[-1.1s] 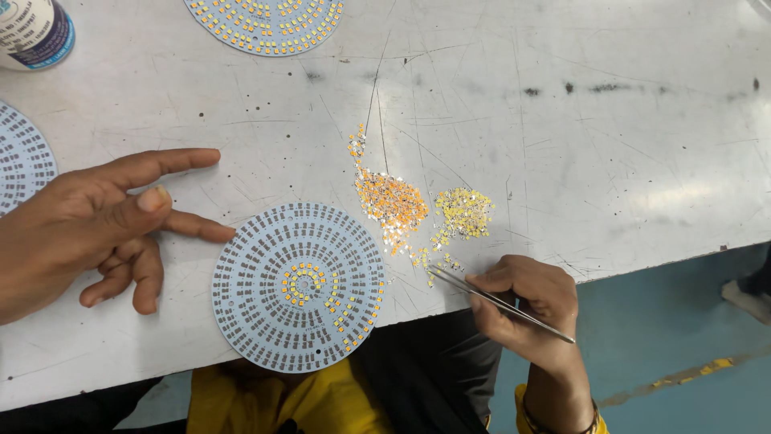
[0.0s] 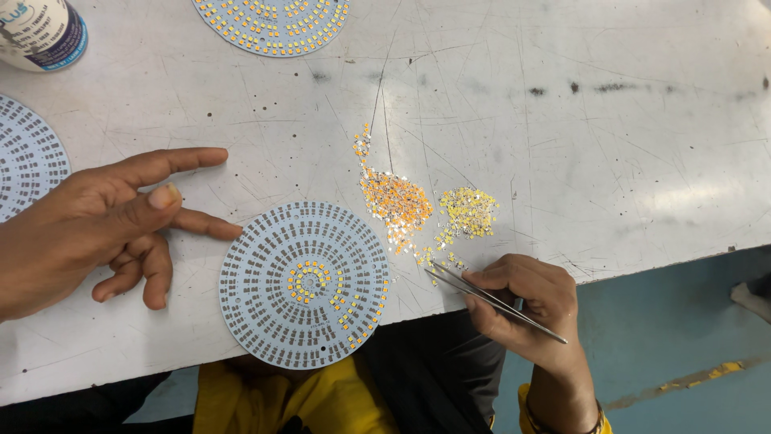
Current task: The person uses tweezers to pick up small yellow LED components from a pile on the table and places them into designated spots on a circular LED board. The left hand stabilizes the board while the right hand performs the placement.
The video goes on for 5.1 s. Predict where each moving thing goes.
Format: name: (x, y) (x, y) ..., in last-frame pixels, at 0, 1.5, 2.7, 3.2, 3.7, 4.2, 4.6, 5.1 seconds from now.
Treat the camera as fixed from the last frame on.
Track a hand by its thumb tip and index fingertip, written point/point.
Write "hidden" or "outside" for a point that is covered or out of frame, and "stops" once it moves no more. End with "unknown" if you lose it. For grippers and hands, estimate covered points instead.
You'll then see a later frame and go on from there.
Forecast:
metal tweezers: (498, 304) (491, 295) (514, 298) (518, 296) (498, 299) (459, 274) (494, 293) (515, 314)
small yellow LED chip: hidden hidden hidden (448, 259) (420, 274) (380, 271) hidden hidden
left hand: (199, 172)/(212, 160) (212, 178)/(235, 154) (193, 177)/(200, 164) (187, 177)/(202, 164) (203, 179)/(227, 151) (193, 187)/(245, 145) (210, 182)/(243, 150) (214, 176)/(219, 157)
right hand: (470, 295)/(478, 281) (462, 298)/(461, 279) (486, 292)/(492, 276) (486, 288)/(492, 276) (466, 294)/(471, 281) (440, 284)/(430, 264) (462, 299)/(458, 279) (483, 304)/(489, 290)

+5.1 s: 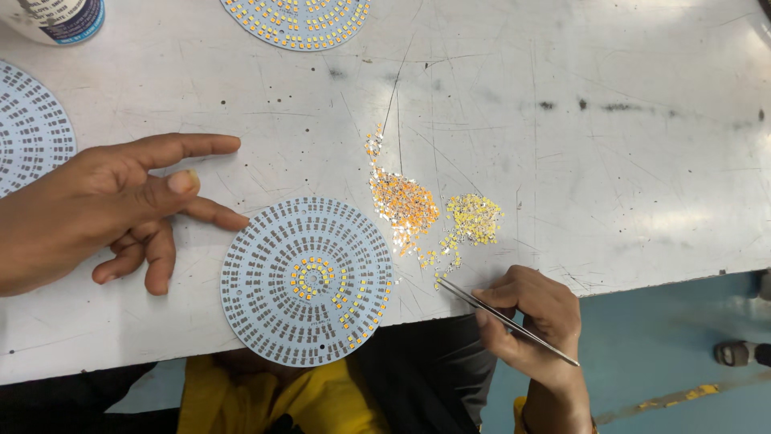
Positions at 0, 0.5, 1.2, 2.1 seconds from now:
metal tweezers: (510, 322) (502, 317) (461, 274) (519, 279)
small yellow LED chip: (437, 285) (434, 280) (376, 270) hidden
left hand: (221, 165)/(225, 146) (222, 164)/(225, 145) (211, 170)/(253, 142) (214, 169)/(254, 138)
right hand: (479, 311)/(486, 297) (476, 310)/(486, 296) (436, 282)/(433, 263) (476, 275)/(480, 261)

